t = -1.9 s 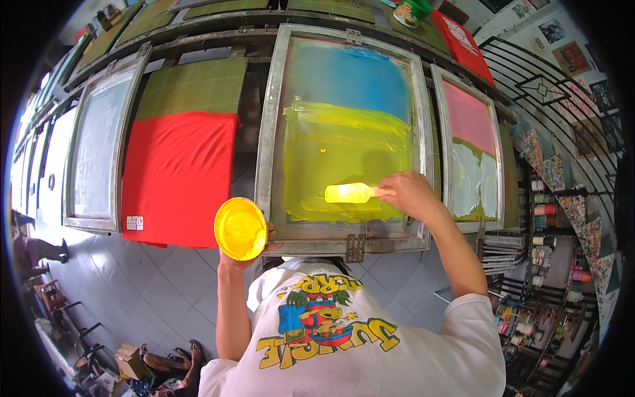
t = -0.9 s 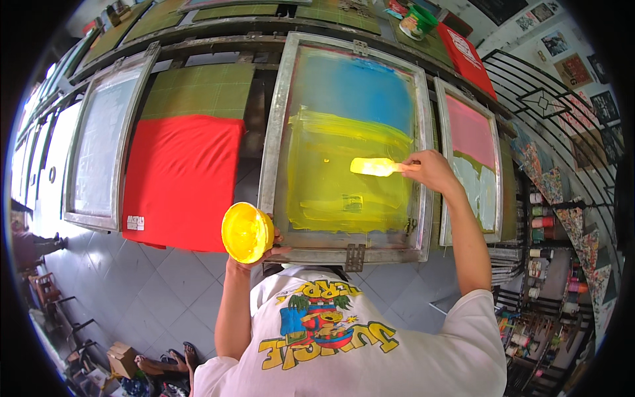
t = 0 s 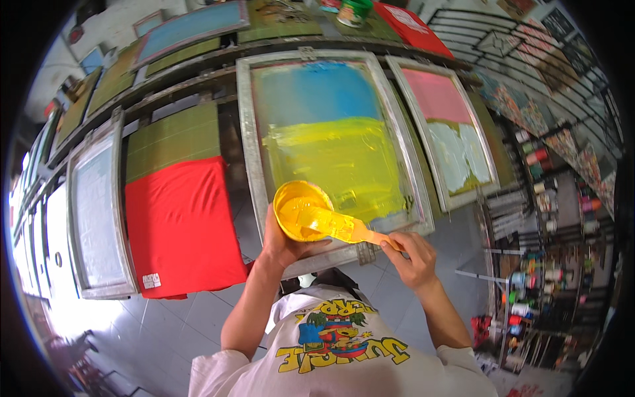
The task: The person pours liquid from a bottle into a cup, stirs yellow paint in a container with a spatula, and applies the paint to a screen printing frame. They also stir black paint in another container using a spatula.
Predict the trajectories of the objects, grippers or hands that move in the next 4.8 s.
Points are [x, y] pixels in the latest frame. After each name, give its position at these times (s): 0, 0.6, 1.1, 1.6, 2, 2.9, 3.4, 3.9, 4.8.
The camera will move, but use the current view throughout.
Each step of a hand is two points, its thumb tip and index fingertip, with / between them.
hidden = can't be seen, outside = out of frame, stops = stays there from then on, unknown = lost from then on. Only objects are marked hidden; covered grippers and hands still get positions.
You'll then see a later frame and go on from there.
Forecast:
yellow paint cup: [303, 210] [417, 253] [484, 345] [503, 343] [519, 352] [543, 340] [523, 326] [516, 324] [524, 323]
yellow spatula with orange handle: [349, 229] [453, 303] [461, 358] [494, 356] [495, 362] [529, 345] [517, 333] [512, 329] [528, 329]
left hand: [279, 197]/[310, 193] [408, 231]/[425, 240] [480, 338]/[478, 338] [499, 336]/[494, 343] [512, 355]/[510, 355] [535, 341]/[535, 339] [523, 318]/[515, 323] [516, 315]/[512, 314] [521, 328]/[515, 324]
right hand: [389, 246]/[387, 241] [474, 333]/[480, 331] [477, 377]/[480, 373] [510, 368]/[511, 369] [506, 378]/[503, 378] [536, 354]/[535, 354] [527, 339]/[524, 339] [521, 335]/[520, 334] [540, 330]/[542, 328]

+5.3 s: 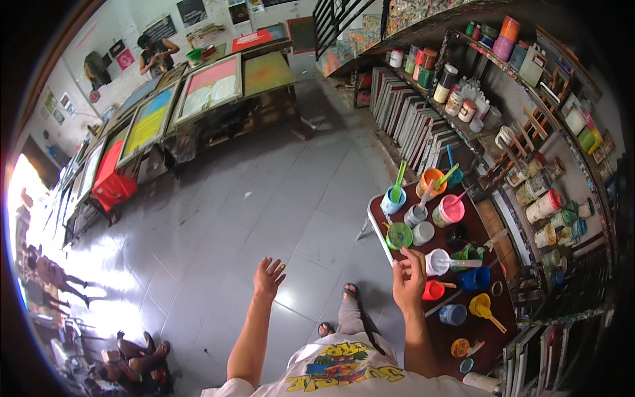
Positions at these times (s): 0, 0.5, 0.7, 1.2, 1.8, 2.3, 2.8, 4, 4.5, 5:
beige plastic bottle: [481, 382] [481, 382] [481, 382] [481, 382] [481, 382] [481, 382] [481, 382] [481, 382] [487, 381] outside
left hand: [267, 257]/[272, 257] [345, 128]/[326, 109] [370, 92]/[349, 69] [415, 42]/[401, 23] [418, 31]/[408, 19] [412, 45]/[399, 41] [355, 195]/[347, 195] [433, 386]/[430, 382] [474, 390]/[487, 369] outside
right hand: [397, 263]/[405, 247] [393, 163]/[402, 150] [404, 136]/[413, 123] [410, 117]/[426, 112] [414, 119]/[433, 125] [382, 122]/[399, 131] [284, 269]/[288, 277] outside outside outside

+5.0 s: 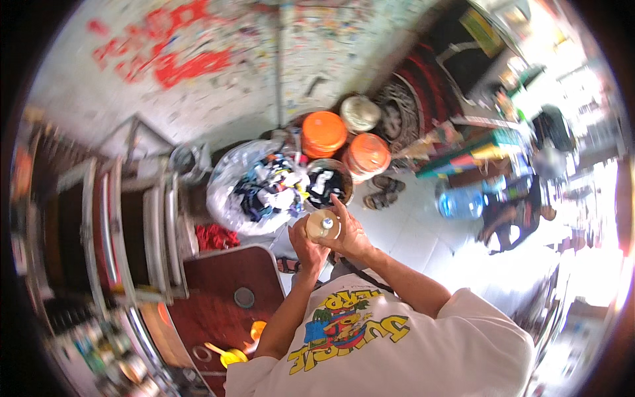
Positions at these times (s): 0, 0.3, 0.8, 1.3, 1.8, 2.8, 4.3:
beige plastic bottle: [322, 225] [393, 214] [537, 132] [473, 186] [418, 211] hidden hidden
left hand: [336, 234]/[312, 218] [382, 233]/[374, 200] [359, 210]/[346, 204] [348, 244]/[334, 242] [334, 251]/[323, 251] [341, 265]/[329, 260] [140, 337]/[142, 327]
right hand: [317, 242]/[339, 195] [386, 224]/[421, 203] [537, 133]/[557, 147] [472, 185]/[487, 196] [410, 212]/[423, 213] [398, 260]/[409, 250] [126, 153]/[133, 149]

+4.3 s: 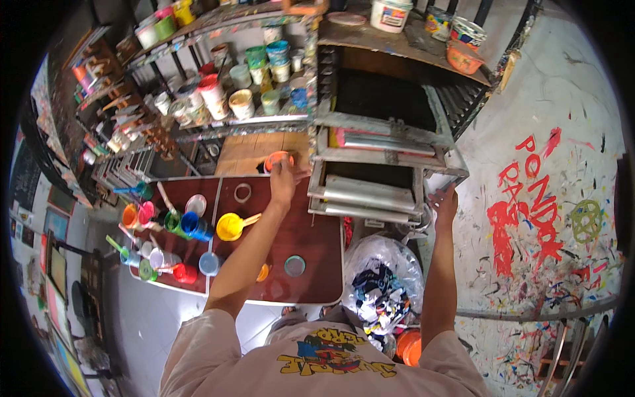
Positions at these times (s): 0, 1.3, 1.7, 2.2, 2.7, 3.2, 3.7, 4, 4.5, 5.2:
screen printing frame with black and orange mesh: [385, 107] [387, 165] [376, 163] stops
black paint cup: hidden hidden hidden [164, 219] [164, 219] [171, 220] [163, 222] [127, 214] [133, 235] [264, 300]
long black spatula: hidden hidden hidden hidden hidden [166, 213] [154, 216] [122, 209] [121, 232] [322, 339]
left hand: [288, 154]/[294, 158] [289, 233]/[295, 239] [240, 267]/[245, 267] [123, 259]/[128, 264] [167, 237]/[167, 233] [184, 234]/[173, 221] [178, 234]/[168, 223] [145, 228]/[132, 216] [163, 245]/[136, 220] [285, 309]/[256, 265]
right hand: [450, 183]/[448, 184] [458, 262]/[455, 261] [390, 289]/[387, 289] [193, 245]/[195, 232] [163, 223]/[167, 223] [167, 210]/[172, 204] [157, 209]/[161, 207] [126, 203]/[130, 200] [130, 241]/[126, 227] [355, 383]/[360, 368]

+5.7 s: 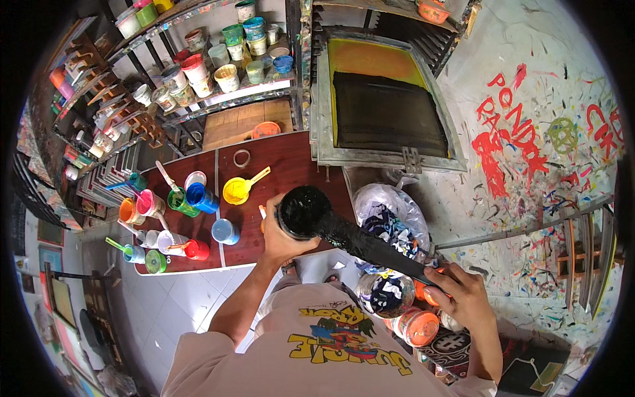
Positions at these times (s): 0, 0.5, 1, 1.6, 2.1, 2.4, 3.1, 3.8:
black paint cup: [304, 213] [302, 211] [312, 212] [281, 192] [281, 198] [298, 210] [309, 177] [334, 129]
long black spatula: [375, 250] [381, 252] [336, 214] [326, 233] [348, 252] [377, 263] [365, 239] [468, 169]
left hand: [319, 232]/[290, 195] [320, 233]/[291, 197] [338, 230]/[304, 189] [306, 212]/[270, 181] [307, 218]/[269, 186] [313, 231]/[280, 197] [320, 202]/[284, 165] [347, 153]/[318, 121]
right hand: [428, 294]/[430, 274] [432, 295]/[436, 274] [366, 263]/[356, 268] [366, 272]/[366, 279] [397, 285]/[396, 292] [383, 281]/[390, 270] [403, 290]/[416, 275] [479, 192]/[485, 193]

